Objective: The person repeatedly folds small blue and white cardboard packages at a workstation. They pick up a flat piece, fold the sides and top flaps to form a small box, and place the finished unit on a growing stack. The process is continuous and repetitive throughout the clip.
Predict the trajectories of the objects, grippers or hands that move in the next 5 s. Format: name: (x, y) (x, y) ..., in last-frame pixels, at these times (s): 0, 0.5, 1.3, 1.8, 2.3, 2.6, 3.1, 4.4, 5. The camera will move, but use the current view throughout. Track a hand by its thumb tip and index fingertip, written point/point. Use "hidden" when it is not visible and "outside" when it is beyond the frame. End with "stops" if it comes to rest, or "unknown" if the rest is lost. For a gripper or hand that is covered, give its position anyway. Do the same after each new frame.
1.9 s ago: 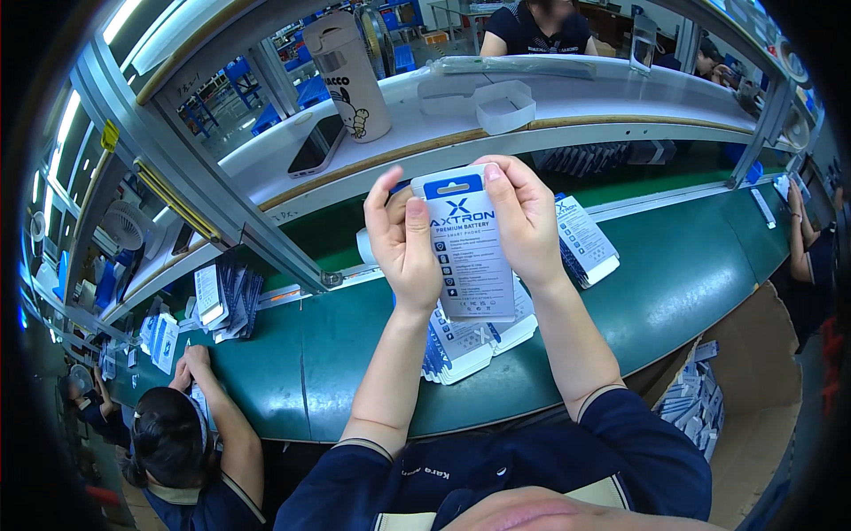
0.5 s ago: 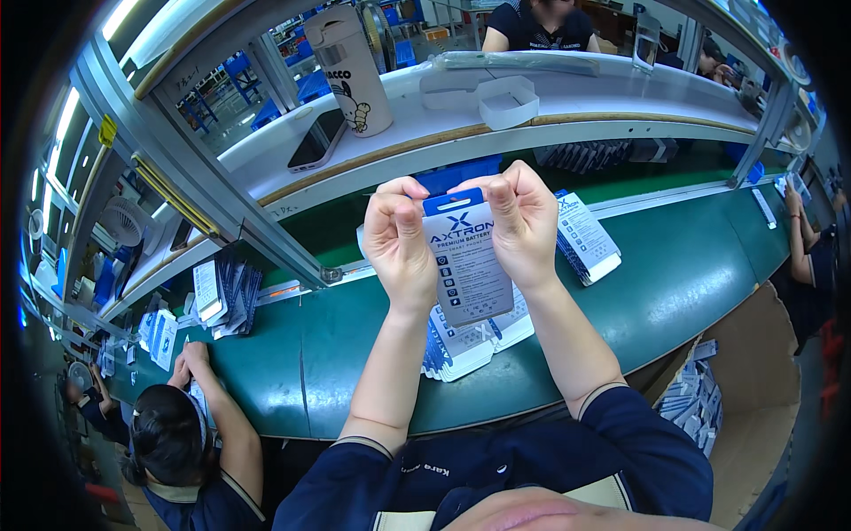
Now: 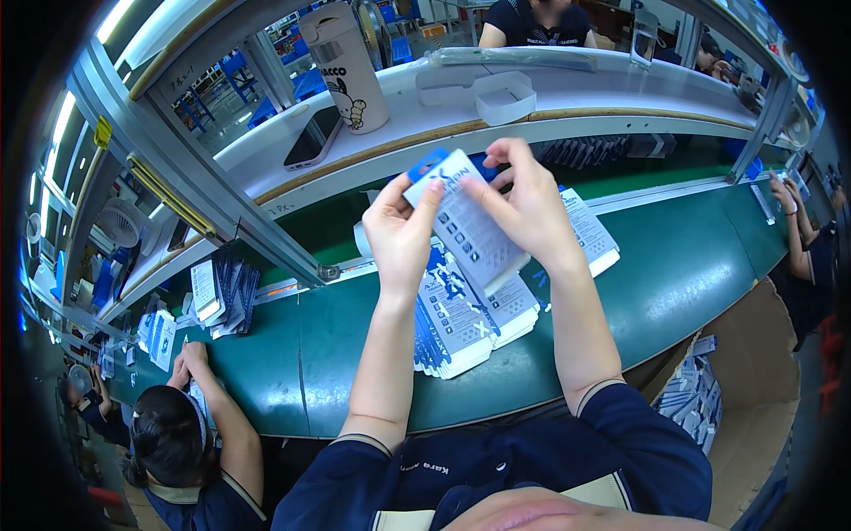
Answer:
blue and white cardboard package: (468, 222) (561, 208) (593, 228) stops
blue and white cardboard package: hidden (502, 291) (494, 279) (458, 206) (437, 189) (439, 207) (420, 207) (483, 175) (505, 161)
left hand: (444, 185)/(438, 170) (502, 261)/(478, 219) (479, 267)/(471, 212) (444, 190)/(431, 168) (422, 187)/(384, 155) (471, 248)/(407, 141) (447, 234)/(403, 145) (425, 197)/(421, 182) (421, 192)/(420, 182)
right hand: (466, 192)/(492, 158) (564, 240)/(572, 170) (516, 245)/(517, 177) (494, 234)/(497, 212) (457, 247)/(461, 154) (460, 265)/(447, 171) (443, 274)/(432, 187) (509, 185)/(478, 145) (529, 188)/(517, 128)

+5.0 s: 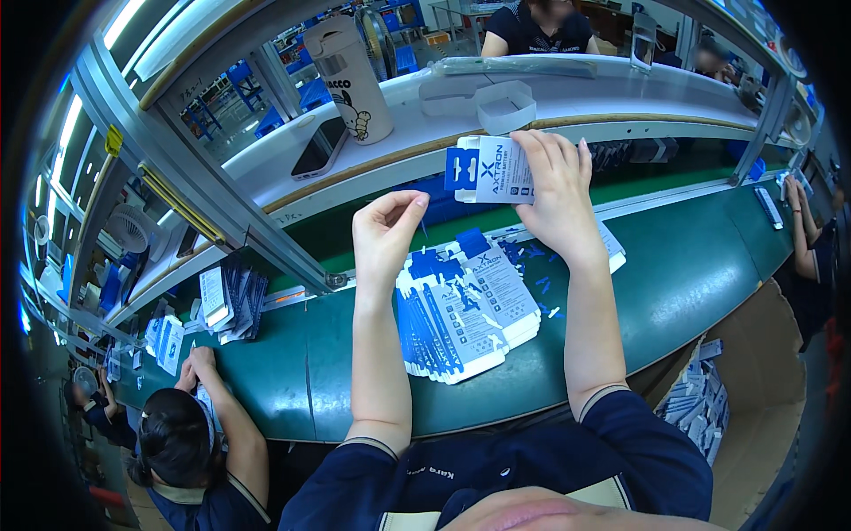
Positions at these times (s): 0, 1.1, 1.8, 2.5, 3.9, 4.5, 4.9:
blue and white cardboard package: (505, 170) (447, 228) (447, 238) (459, 229) (461, 227) (467, 226) (477, 226)
left hand: (424, 201)/(423, 192) (423, 188)/(419, 189) (413, 185)/(417, 193) (446, 194)/(441, 195) (450, 202)/(448, 190) (450, 199)/(435, 178) (452, 201)/(440, 174)
right hand: (531, 196)/(517, 137) (452, 201)/(450, 174) (449, 208)/(441, 186) (468, 203)/(462, 181) (467, 195)/(456, 179) (471, 198)/(458, 178) (478, 194)/(466, 174)

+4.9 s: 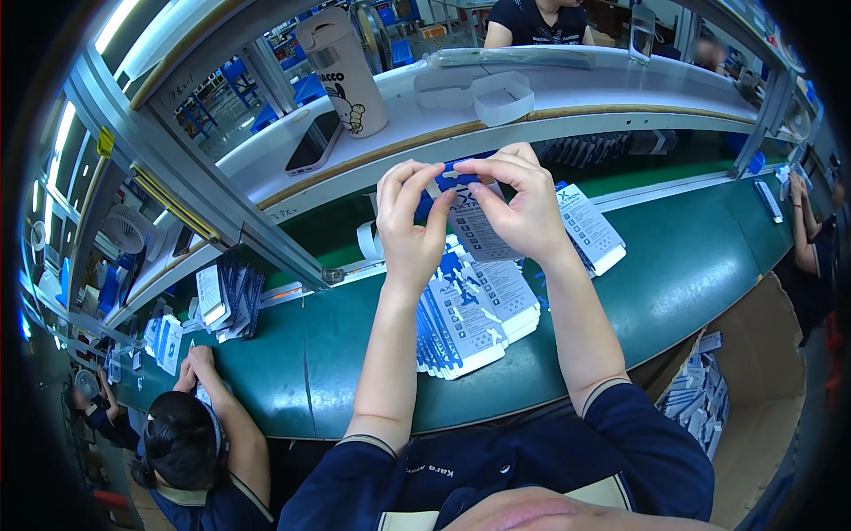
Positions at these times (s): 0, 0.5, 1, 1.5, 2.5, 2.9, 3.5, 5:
blue and white cardboard package: (475, 219) (478, 224) (475, 223) (455, 205) (462, 215) (466, 223) (468, 262) (459, 253)
left hand: (449, 194)/(436, 167) (452, 196)/(439, 171) (449, 198)/(442, 175) (442, 193)/(441, 174) (445, 195)/(448, 177) (450, 197)/(442, 179) (449, 206)/(447, 212) (453, 206)/(448, 214)
right hand: (476, 187)/(463, 166) (474, 186)/(462, 165) (470, 193)/(457, 173) (463, 190)/(454, 179) (471, 189)/(458, 184) (474, 185)/(468, 182) (467, 204)/(464, 202) (466, 210)/(449, 191)

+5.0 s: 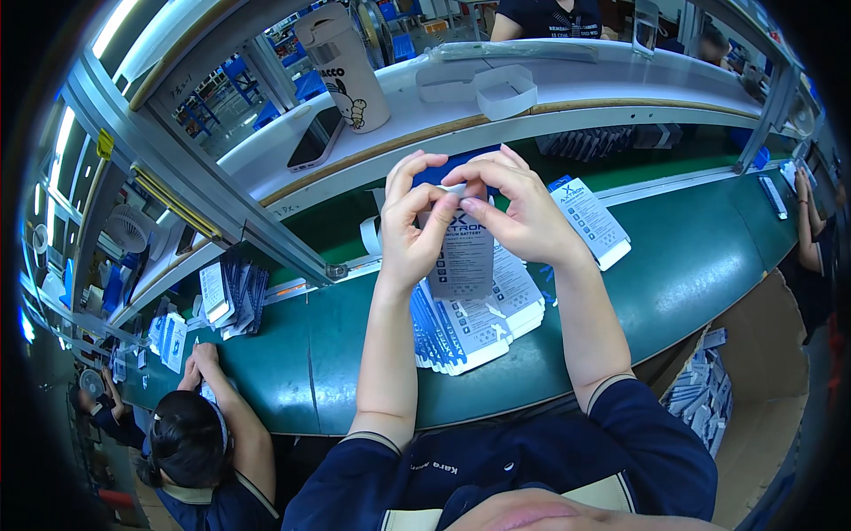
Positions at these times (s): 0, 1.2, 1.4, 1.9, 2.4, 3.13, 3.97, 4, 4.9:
blue and white cardboard package: (463, 248) (455, 215) (460, 217) (466, 226) (470, 222) (425, 176) (497, 177) (494, 180) (460, 202)
left hand: (457, 200)/(451, 209) (405, 186)/(370, 155) (416, 190)/(398, 164) (425, 189)/(418, 174) (417, 192)/(418, 178) (372, 168)/(402, 185) (471, 223)/(464, 259) (465, 217)/(462, 255) (419, 185)/(403, 154)
right hand: (470, 205)/(452, 186) (458, 198)/(460, 150) (464, 186)/(477, 153) (493, 174)/(498, 160) (490, 166)/(508, 147) (443, 205)/(450, 216) (515, 149)/(486, 164) (509, 155)/(481, 168) (474, 170)/(490, 140)

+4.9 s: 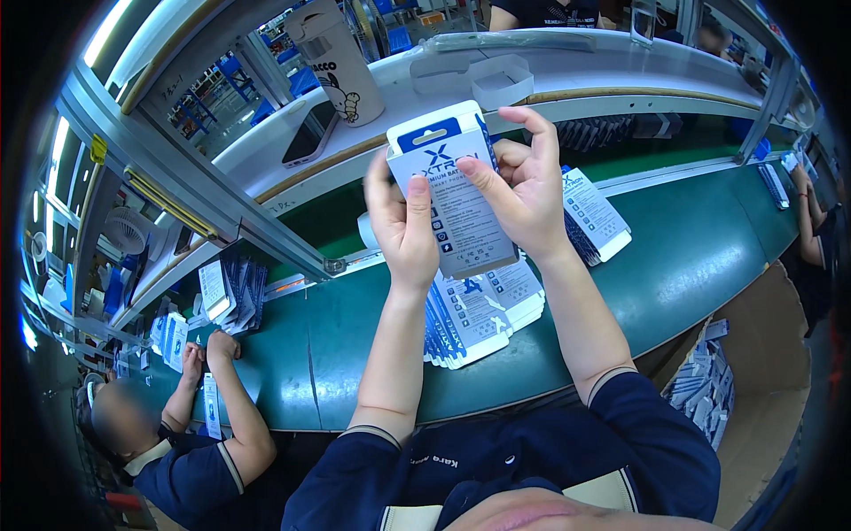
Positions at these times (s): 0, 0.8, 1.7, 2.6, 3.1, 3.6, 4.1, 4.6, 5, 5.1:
blue and white cardboard package: (455, 194) (462, 225) (456, 241) (457, 242) (458, 242) (466, 239) stops
left hand: (412, 177)/(396, 147) (404, 182)/(409, 167) (399, 186)/(400, 186) (395, 193)/(402, 191) (392, 204)/(401, 204) (444, 186)/(436, 177) (425, 181)/(431, 180) (431, 187)/(432, 186) (443, 193)/(442, 186) (442, 194)/(441, 187)
right hand: (468, 161)/(484, 130) (478, 146)/(467, 144) (469, 167)/(469, 168) (475, 174)/(473, 178) (466, 180)/(481, 186) (472, 150)/(479, 174) (457, 184)/(451, 171) (454, 189)/(449, 178) (464, 187)/(459, 175) (461, 188)/(456, 176)

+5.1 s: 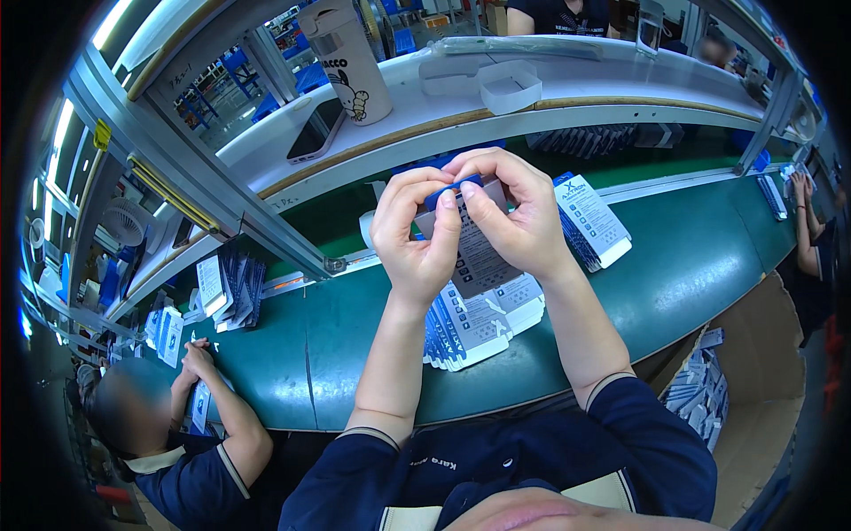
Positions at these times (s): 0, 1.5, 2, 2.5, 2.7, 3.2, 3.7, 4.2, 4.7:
blue and white cardboard package: (473, 239) (561, 203) (576, 202) (670, 233) (733, 283) hidden hidden hidden hidden
stack of folded cardboard packages: (589, 224) (589, 224) (580, 225) (669, 253) (730, 298) hidden hidden hidden hidden
left hand: (449, 196)/(449, 189) (479, 219)/(462, 213) (480, 251)/(454, 228) (480, 247)/(457, 220) (475, 246)/(455, 216) (468, 245)/(448, 215) (479, 251)/(454, 217) (484, 279)/(462, 236) (472, 250)/(455, 230)
right hand: (469, 190)/(464, 179) (566, 233)/(579, 163) (574, 241)/(588, 172) (662, 264)/(692, 209) (720, 302)/(758, 272) (689, 326)/(698, 314) (583, 252)/(584, 238) (475, 234)/(478, 209) (496, 233)/(501, 200)

